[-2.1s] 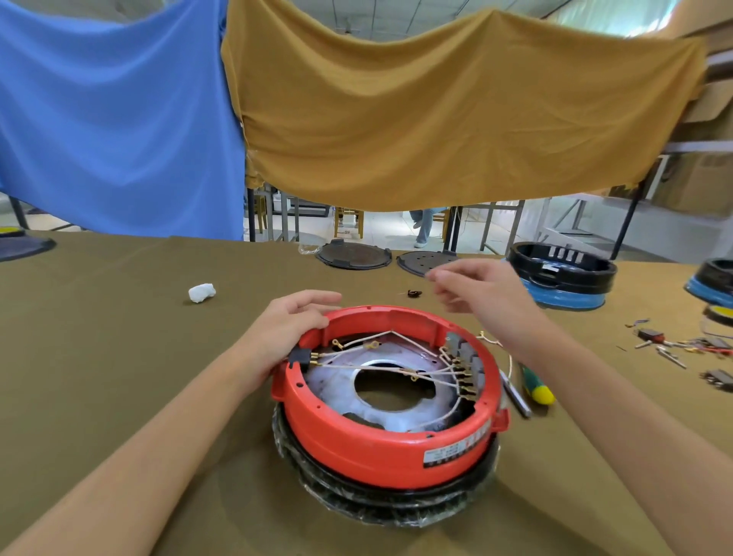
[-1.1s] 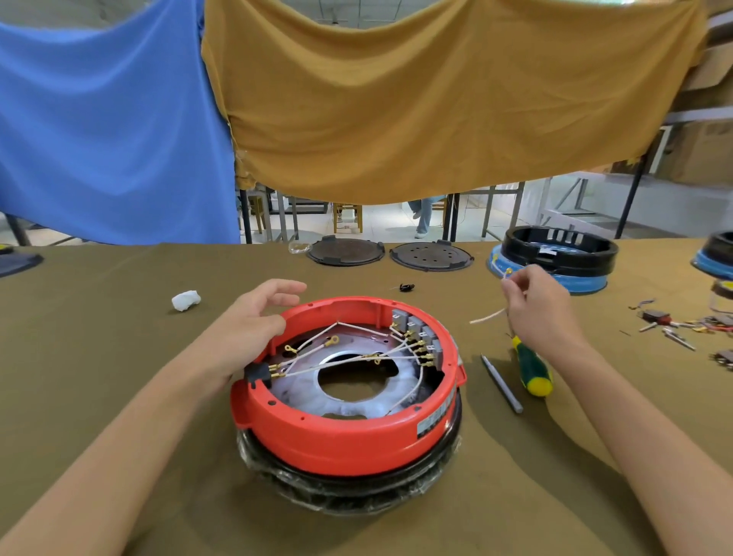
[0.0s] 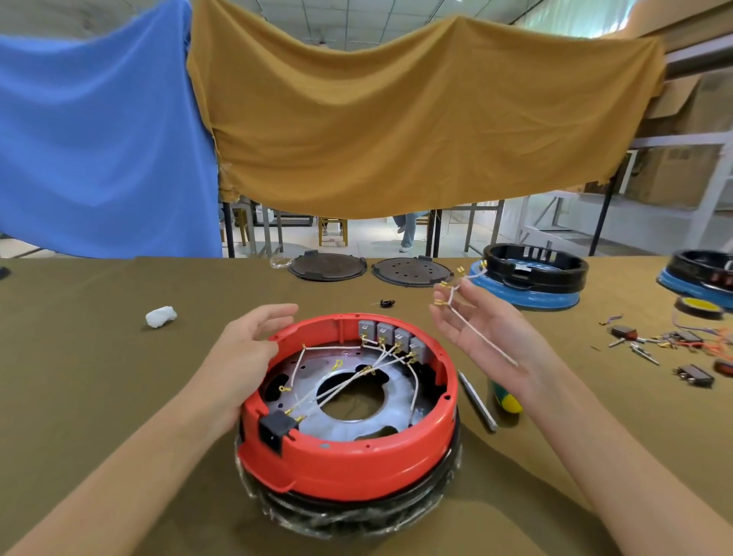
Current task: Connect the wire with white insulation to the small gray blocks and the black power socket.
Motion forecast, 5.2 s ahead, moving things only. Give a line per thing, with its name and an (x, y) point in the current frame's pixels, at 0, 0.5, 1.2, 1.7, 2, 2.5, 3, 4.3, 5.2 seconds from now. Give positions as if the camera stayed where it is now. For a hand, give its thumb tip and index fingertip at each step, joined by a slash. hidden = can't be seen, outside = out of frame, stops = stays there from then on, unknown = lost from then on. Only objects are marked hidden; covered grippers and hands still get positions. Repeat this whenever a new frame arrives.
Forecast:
round red appliance housing with black base: (349, 415) (352, 419) (358, 427) (356, 430) stops
white wire with gold terminals: (451, 305) (465, 301) (399, 283) (354, 310) (351, 304) (365, 297) (372, 305) (368, 317) (328, 330)
left hand: (265, 354)/(301, 312) (269, 357)/(307, 317) (270, 348)/(304, 322) (307, 301)/(310, 299) (297, 296)/(304, 296) (305, 301)/(317, 299) (311, 317)/(316, 315) (362, 307)/(366, 307) (331, 334)/(325, 344)
right hand: (455, 282)/(446, 284) (463, 272)/(454, 273) (384, 261)/(382, 258) (346, 297)/(347, 280) (358, 297)/(353, 296) (367, 288)/(362, 285) (378, 301)/(372, 294) (377, 312)/(372, 298) (391, 336)/(374, 321)

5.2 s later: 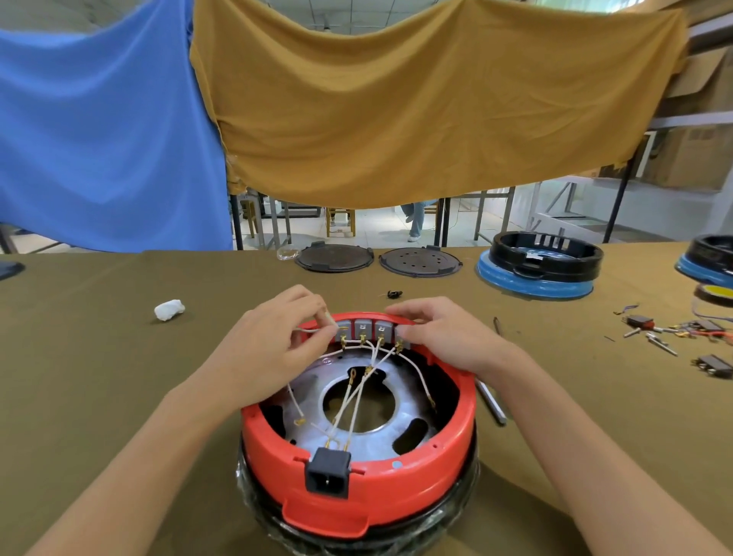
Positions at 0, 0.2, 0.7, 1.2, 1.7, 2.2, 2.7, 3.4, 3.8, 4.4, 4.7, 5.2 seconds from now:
round red appliance housing with black base: (359, 426) (346, 443) stops
white wire with gold terminals: (332, 323) (352, 324) (384, 344) (381, 357) (382, 356) (384, 353) (385, 353) (384, 351) (374, 354) (364, 347) stops
left hand: (336, 327)/(330, 337) (339, 327)/(330, 335) (380, 331)/(378, 336) (377, 346)/(373, 356) (377, 345)/(373, 354) (380, 344)/(375, 353) (381, 342)/(370, 351) (379, 337)/(366, 342) (368, 345)/(369, 338) (357, 348)/(357, 344) (357, 350)/(359, 345) (358, 349)/(362, 349)
right hand: (397, 328)/(380, 313) (391, 331)/(366, 321) (384, 322)/(380, 319) (386, 328)/(381, 331) (386, 325)/(379, 330) (384, 328)/(379, 328) (386, 330)/(383, 325) (386, 332)/(381, 325) (370, 344)/(371, 323) (362, 346)/(358, 333) (363, 347)/(359, 337) (362, 349)/(363, 349)

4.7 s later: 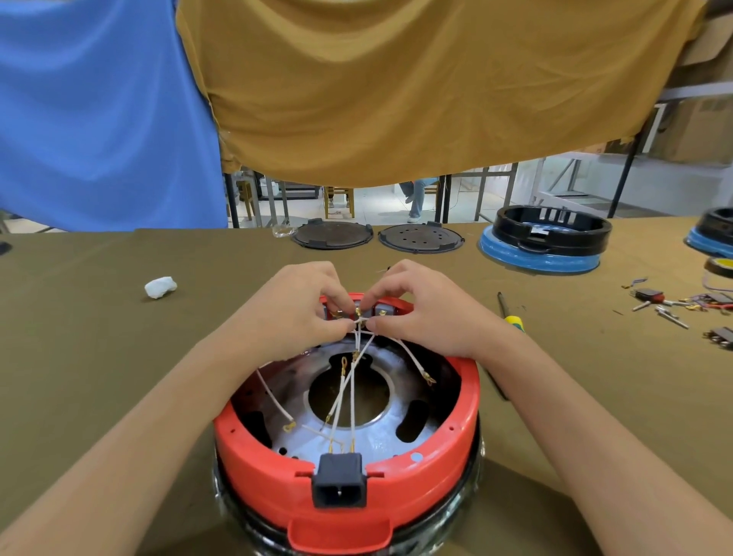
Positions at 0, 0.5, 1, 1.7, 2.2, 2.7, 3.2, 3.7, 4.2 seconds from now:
right hand: (362, 321)/(358, 310) (361, 323)/(362, 322) (365, 321)/(364, 323) (364, 323)/(365, 324) (363, 323)/(366, 324) (363, 324)/(364, 324) (364, 322)/(366, 324) (353, 315)/(352, 289) (353, 312)/(356, 295)

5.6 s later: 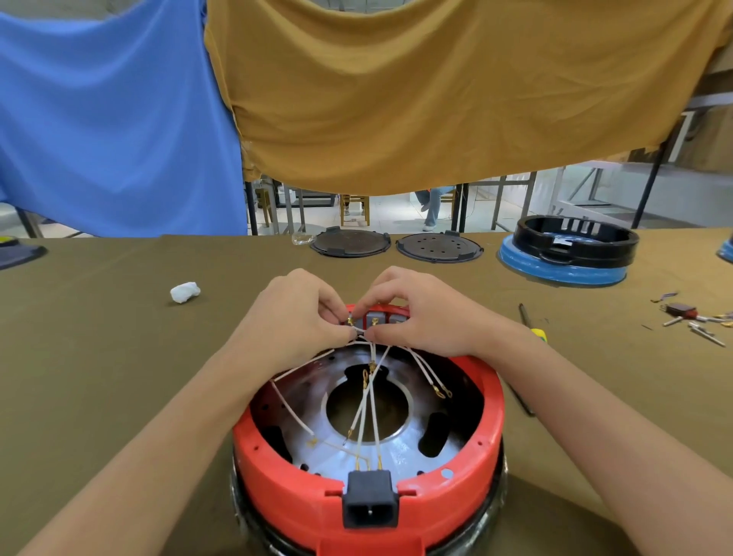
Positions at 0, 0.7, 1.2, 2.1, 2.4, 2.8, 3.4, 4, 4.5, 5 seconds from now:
left hand: (358, 331)/(352, 326) (363, 334)/(357, 328) (365, 335)/(358, 333) (366, 337)/(363, 341) (366, 338)/(361, 343) (367, 337)/(361, 342) (367, 333)/(360, 338) (361, 339)/(358, 341) (358, 340)/(359, 334) (349, 341)/(357, 339)
right hand: (361, 335)/(346, 316) (363, 336)/(355, 324) (355, 339)/(356, 325) (358, 339)/(360, 331) (357, 339)/(358, 333) (355, 339)/(358, 333) (355, 339)/(357, 332) (359, 338)/(357, 329) (358, 340)/(356, 332) (362, 339)/(363, 339)

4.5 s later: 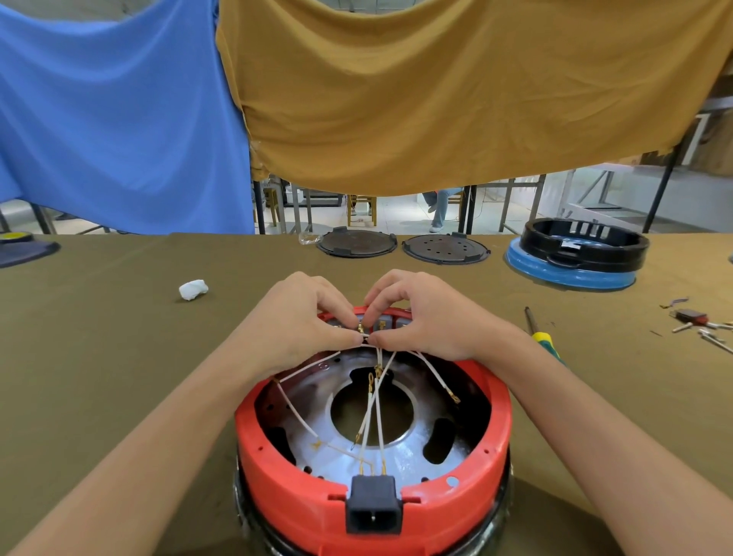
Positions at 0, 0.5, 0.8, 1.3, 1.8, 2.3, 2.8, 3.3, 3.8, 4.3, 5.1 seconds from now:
left hand: (362, 340)/(363, 334) (354, 341)/(361, 339) (362, 338)/(369, 333) (362, 346)/(368, 342) (362, 346)/(369, 340) (361, 339)/(366, 337) (355, 339)/(363, 337) (345, 335)/(346, 324) (338, 323)/(338, 318) (355, 329)/(357, 332) (354, 333)/(363, 335)
right hand: (363, 340)/(361, 332) (367, 339)/(367, 339) (359, 337)/(364, 336) (363, 339)/(367, 345) (365, 340)/(370, 342) (362, 335)/(367, 333) (356, 331)/(344, 307) (354, 335)/(349, 308) (365, 327)/(354, 312) (359, 330)/(351, 317) (361, 334)/(357, 328)

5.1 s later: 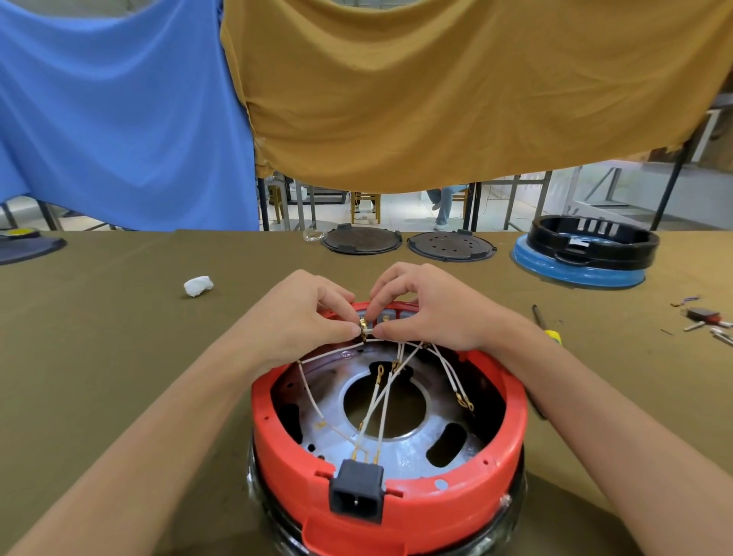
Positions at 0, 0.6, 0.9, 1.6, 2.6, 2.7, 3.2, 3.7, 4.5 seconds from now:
right hand: (367, 331)/(363, 324) (368, 332)/(367, 326) (368, 331)/(368, 326) (367, 328)/(370, 328) (365, 331)/(369, 332) (366, 333)/(370, 332) (365, 333)/(364, 324) (366, 332)/(367, 327) (362, 321)/(371, 305)

